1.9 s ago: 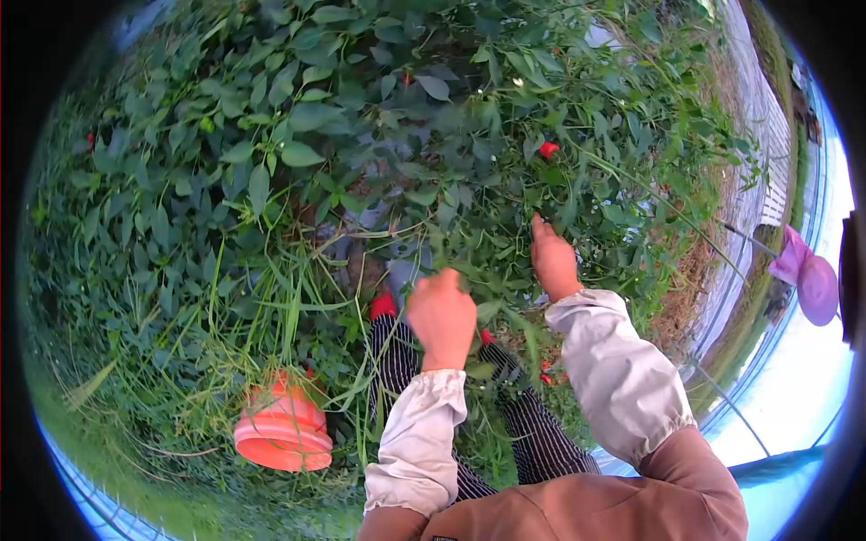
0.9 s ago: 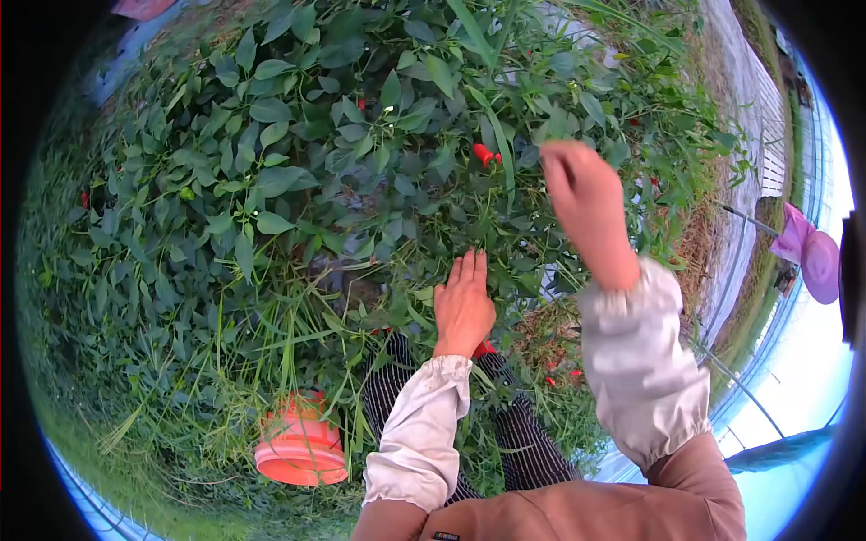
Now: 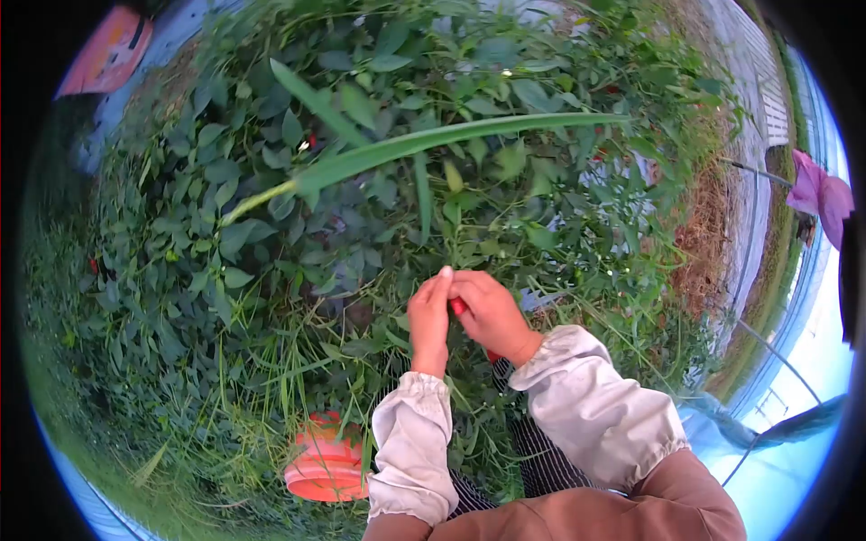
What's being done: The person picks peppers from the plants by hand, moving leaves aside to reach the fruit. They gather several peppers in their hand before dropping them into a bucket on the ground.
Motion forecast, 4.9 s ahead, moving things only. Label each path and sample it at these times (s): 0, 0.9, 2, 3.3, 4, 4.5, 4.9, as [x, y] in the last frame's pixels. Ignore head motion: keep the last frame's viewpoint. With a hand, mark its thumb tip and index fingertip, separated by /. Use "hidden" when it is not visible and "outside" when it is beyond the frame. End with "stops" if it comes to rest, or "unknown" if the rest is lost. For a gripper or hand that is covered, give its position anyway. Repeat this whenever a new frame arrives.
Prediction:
handful of red and green peppers: [459, 307] hidden [522, 356] hidden [702, 253] [690, 257] [681, 259]
left hand: [446, 274]/[454, 277] [413, 281]/[416, 282] [426, 277]/[432, 291] stops
right hand: [458, 305]/[451, 291] [558, 276]/[559, 258] [510, 345]/[498, 335] [638, 163]/[640, 151] [703, 221]/[688, 197] [596, 199]/[590, 190] [669, 225]/[658, 222]

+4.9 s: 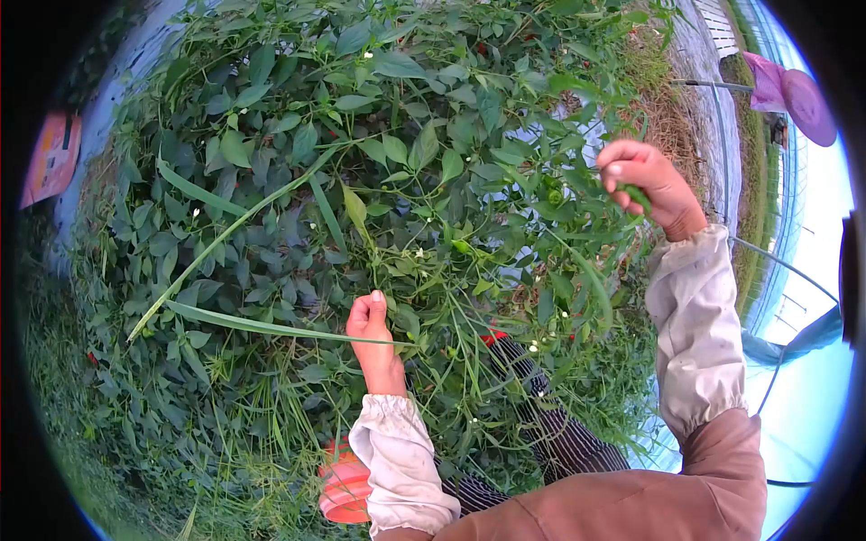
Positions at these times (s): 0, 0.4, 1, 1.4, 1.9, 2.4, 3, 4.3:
handful of red and green peppers: [635, 196] [607, 194] [574, 193] [557, 192] [570, 166] [595, 176] [540, 291] [463, 327]
left hand: [378, 292]/[383, 303] [379, 294]/[385, 305] [382, 291]/[387, 300] [383, 288]/[388, 300] [386, 286]/[392, 297] [393, 282]/[388, 292] [494, 293]/[503, 286] [463, 287]/[477, 284]
right hand: [613, 161]/[601, 160] [554, 171]/[553, 163] [549, 187]/[557, 184] [566, 202]/[572, 190] [569, 180]/[582, 177] [580, 189]/[585, 185] [538, 305]/[533, 278] [642, 256]/[630, 256]

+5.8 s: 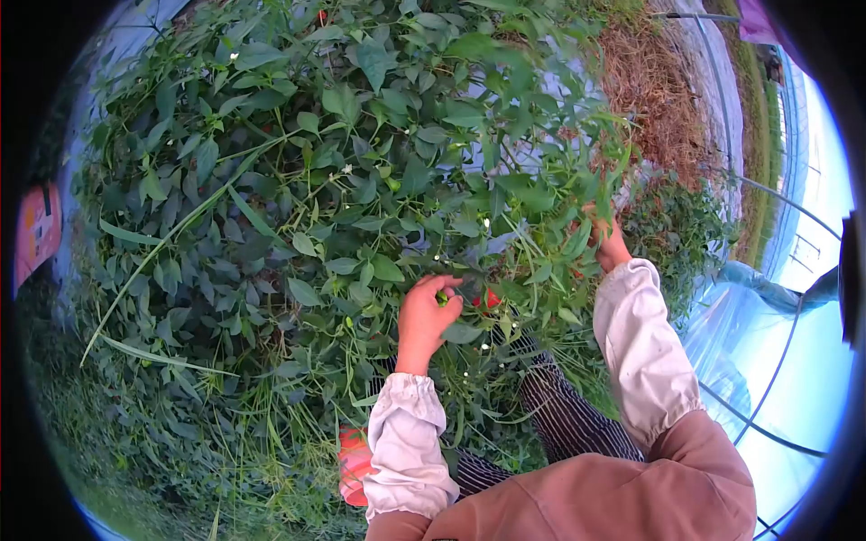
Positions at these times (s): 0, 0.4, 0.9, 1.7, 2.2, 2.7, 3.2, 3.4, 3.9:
right hand: [585, 205]/[577, 209] [558, 201]/[551, 207] [575, 221]/[565, 225] [577, 238]/[564, 234] [531, 263]/[512, 245] [584, 205]/[557, 198] [589, 274]/[562, 282] [635, 370]/[617, 370] [525, 179]/[528, 173]

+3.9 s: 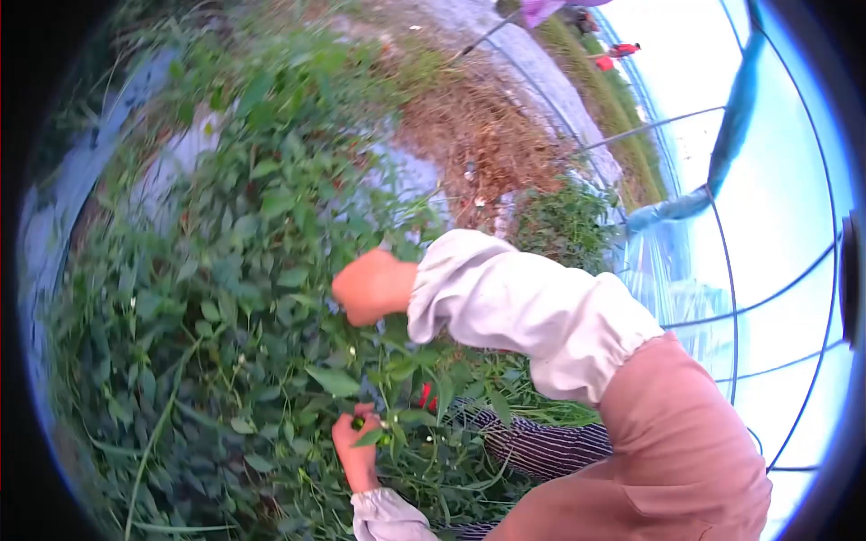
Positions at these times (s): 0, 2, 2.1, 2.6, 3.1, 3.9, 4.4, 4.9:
handful of red and green peppers: hidden [363, 438] [364, 438] [360, 437] [323, 474] [386, 508] outside outside
left hand: [373, 417]/[370, 409] [355, 411]/[342, 393] [356, 410]/[341, 393] [352, 411]/[338, 387] [304, 454]/[302, 414] [362, 485]/[349, 460] outside outside
right hand: [363, 310]/[367, 302] [465, 286]/[464, 280] [455, 295]/[455, 286] [485, 267]/[480, 270] [298, 461]/[291, 446] [374, 532]/[344, 519] outside outside

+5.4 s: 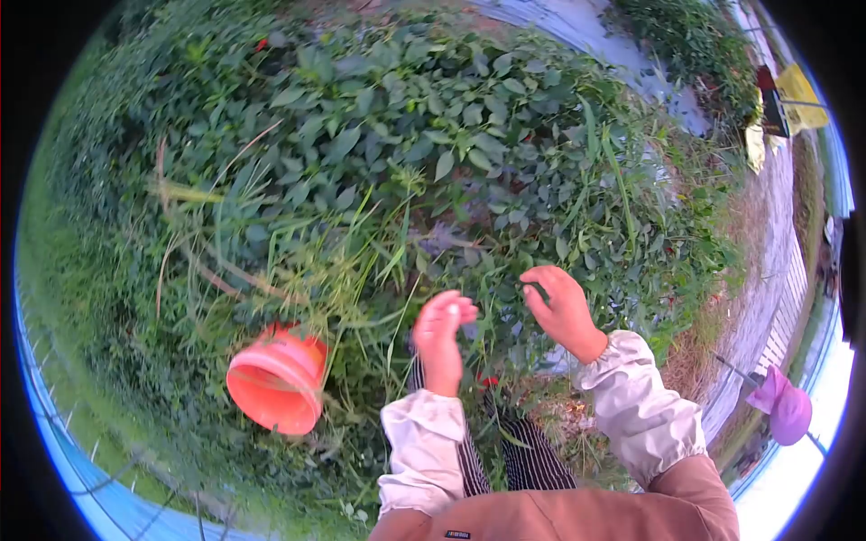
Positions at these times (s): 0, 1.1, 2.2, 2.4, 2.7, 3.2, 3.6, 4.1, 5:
leafy pepper branch: hidden [460, 146] [460, 146] [460, 146] [460, 146] [460, 146] [460, 146] [443, 138] [406, 123]
left hand: [445, 308]/[447, 296] [557, 258]/[546, 237] [517, 228]/[517, 223] [521, 229]/[521, 225] [524, 229]/[524, 225] [533, 231]/[534, 228] [526, 224]/[526, 220] [495, 209]/[483, 203] [368, 169]/[365, 153]
right hand: [531, 288]/[530, 277] [584, 228]/[588, 204] [538, 135]/[534, 135] [513, 162]/[507, 162] [529, 116]/[514, 108] [559, 129]/[538, 131] [560, 115]/[553, 108] [461, 183]/[457, 174] [428, 157]/[417, 136]

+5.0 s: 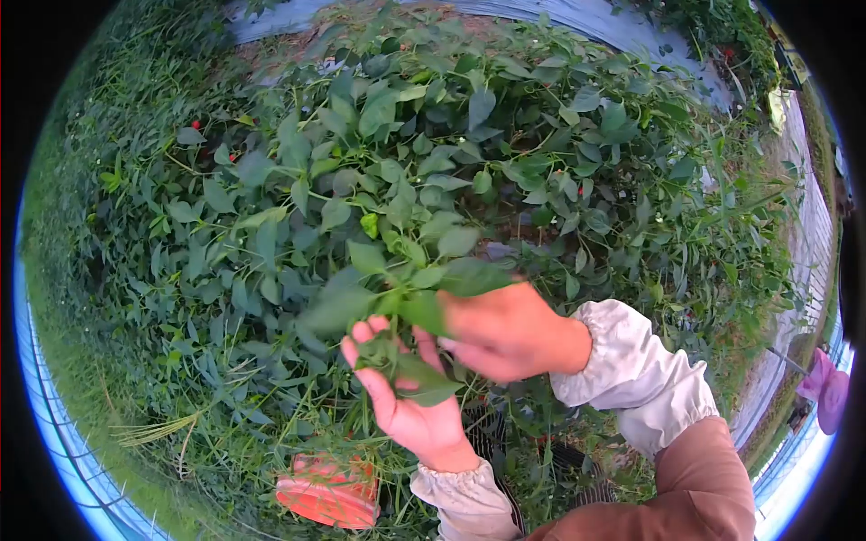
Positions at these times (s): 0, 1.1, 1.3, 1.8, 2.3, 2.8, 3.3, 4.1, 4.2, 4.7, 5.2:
handful of green peppers: hidden [352, 327] [369, 338] [438, 383] [442, 358] [445, 336] [467, 255] [512, 380] [452, 425] [405, 415] [413, 408]
leafy pepper branch: [395, 300] [329, 370] [340, 368] [342, 360] [342, 357] [346, 357] [347, 365] hidden hidden hidden hidden
left hand: [360, 374]/[349, 332] [326, 418]/[305, 389] [337, 418]/[315, 386] [336, 411]/[323, 384] [333, 408]/[326, 383] [336, 413]/[331, 385] [351, 413]/[337, 395] [407, 387]/[425, 360] [399, 383]/[428, 358] [382, 391]/[398, 379] [390, 387]/[402, 372]
right hand: [448, 357]/[420, 324] [371, 341]/[361, 310] [377, 359]/[376, 339] [440, 387]/[438, 398] [465, 420]/[455, 428] [423, 308]/[410, 303] [474, 209]/[465, 231] [505, 363]/[488, 315] [441, 422]/[432, 385] [353, 189]/[366, 182] [341, 196]/[354, 188]

